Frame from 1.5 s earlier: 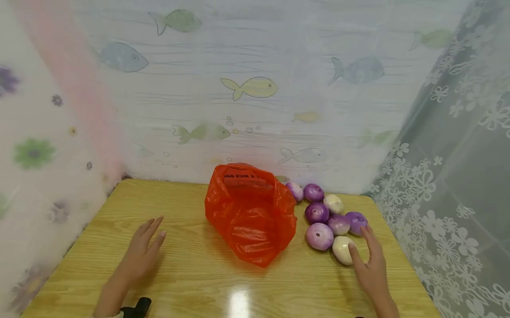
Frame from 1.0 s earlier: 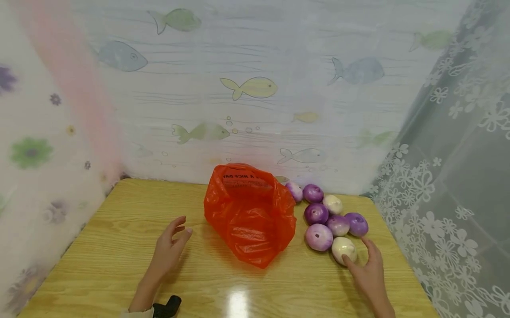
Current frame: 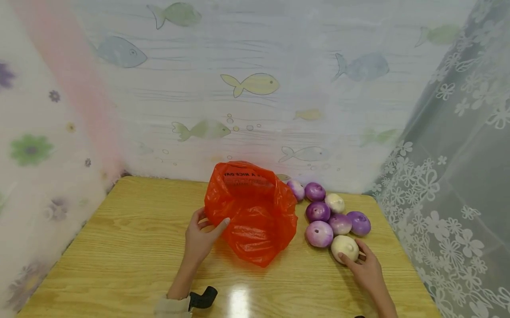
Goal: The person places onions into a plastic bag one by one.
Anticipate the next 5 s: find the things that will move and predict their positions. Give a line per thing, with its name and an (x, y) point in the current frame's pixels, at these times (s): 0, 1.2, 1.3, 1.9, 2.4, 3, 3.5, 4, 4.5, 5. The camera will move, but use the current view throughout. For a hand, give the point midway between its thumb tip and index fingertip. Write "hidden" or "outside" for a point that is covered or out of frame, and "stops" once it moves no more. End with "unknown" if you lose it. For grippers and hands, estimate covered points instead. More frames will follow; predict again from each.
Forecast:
white onion: (344, 249) (342, 243) (339, 243) (296, 238) (266, 231) (242, 205) (236, 186) (229, 187) (232, 188) (234, 189)
right hand: (345, 246) (343, 244) (341, 243) (297, 236) (266, 228) (243, 201) (236, 183) (226, 183) (226, 183) (232, 181)

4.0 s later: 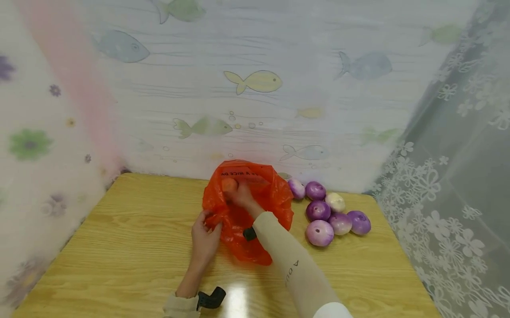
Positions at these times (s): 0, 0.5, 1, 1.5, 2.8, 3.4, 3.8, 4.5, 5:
right hand: (227, 181) (226, 182) (233, 179) (239, 185) (320, 222) (322, 232) (321, 231) (321, 232) (326, 228)

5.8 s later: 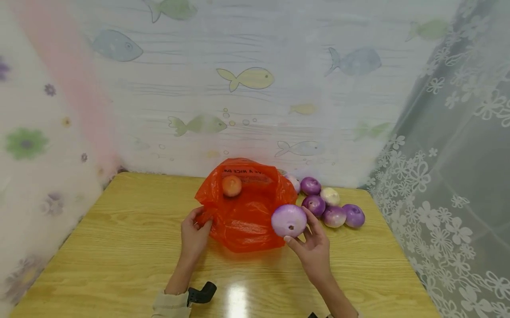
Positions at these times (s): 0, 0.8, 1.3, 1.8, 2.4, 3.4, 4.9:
pale pink-purple onion: (288, 221) (253, 204) (239, 183) (247, 177) (251, 177) (259, 185) (259, 185)
right hand: (292, 224) (255, 203) (241, 180) (247, 175) (252, 174) (249, 184) (351, 207)

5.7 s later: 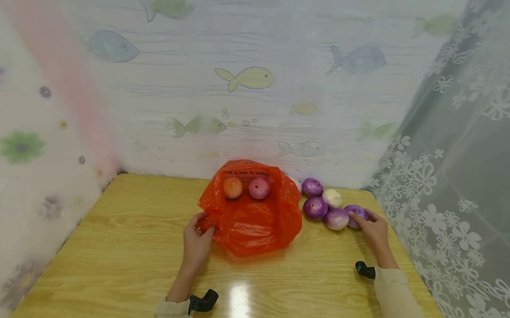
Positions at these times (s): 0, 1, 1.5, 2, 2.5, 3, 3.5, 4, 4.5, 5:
violet onion: (356, 216) (362, 216) (355, 217) (325, 226) (271, 222) (246, 197) (241, 181) (242, 176) (245, 176) (246, 178)
right hand: (356, 211) (361, 213) (355, 217) (327, 226) (275, 220) (247, 192) (241, 177) (240, 171) (242, 171) (245, 174)

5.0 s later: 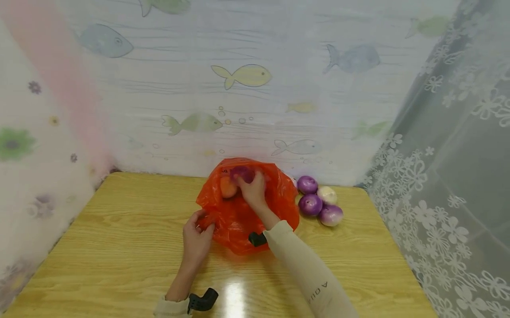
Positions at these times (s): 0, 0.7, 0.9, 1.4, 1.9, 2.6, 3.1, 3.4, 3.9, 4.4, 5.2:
purple and white onion: (331, 216) (331, 216) (331, 216) (331, 216) (331, 216) (335, 218) (333, 219) (330, 215) (304, 205) (252, 213) (233, 179)
right hand: (241, 172) (247, 174) (266, 169) (308, 189) (326, 207) (328, 213) (327, 213) (324, 208) (295, 199) (245, 203) (227, 175)

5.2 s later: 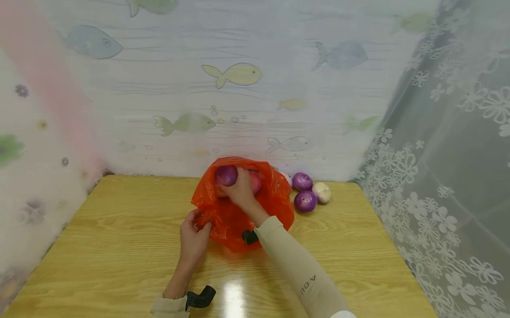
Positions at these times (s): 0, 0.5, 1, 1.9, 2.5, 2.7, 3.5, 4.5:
purple and white onion: (226, 176) (221, 173) (233, 220) stops
right hand: (222, 175) (217, 172) (216, 173) (268, 182) (318, 190) (314, 197) (306, 198) (307, 201)

